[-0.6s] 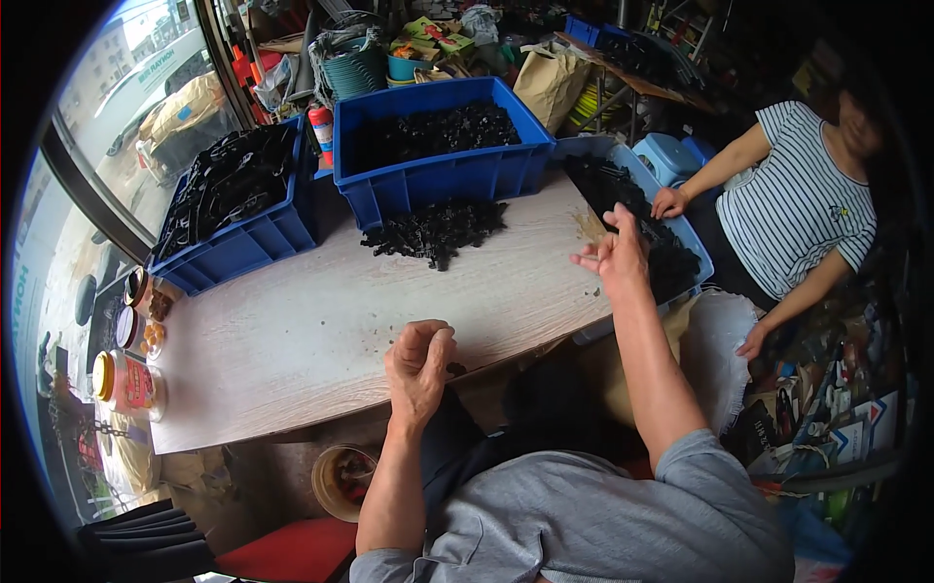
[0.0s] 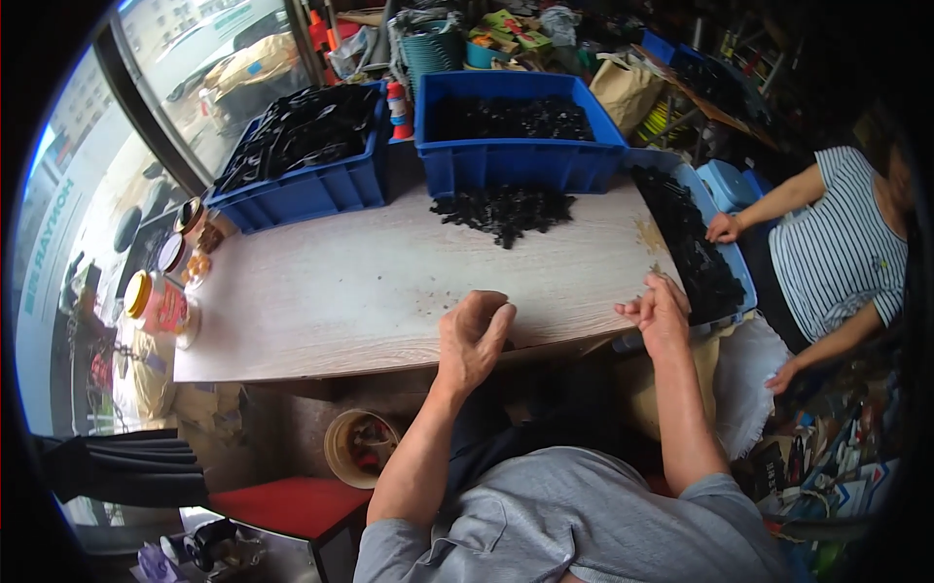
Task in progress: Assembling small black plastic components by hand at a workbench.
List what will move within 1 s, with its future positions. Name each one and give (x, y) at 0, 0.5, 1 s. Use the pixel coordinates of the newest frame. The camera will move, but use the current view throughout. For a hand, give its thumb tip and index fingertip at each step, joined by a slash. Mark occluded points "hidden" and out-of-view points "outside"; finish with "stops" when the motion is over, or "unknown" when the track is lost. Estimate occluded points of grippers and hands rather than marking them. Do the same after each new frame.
left hand: (503, 309)/(502, 307) (417, 311)/(419, 312) (418, 330)/(415, 319)
right hand: (649, 275)/(646, 283) (657, 271)/(653, 278) (666, 288)/(661, 292)

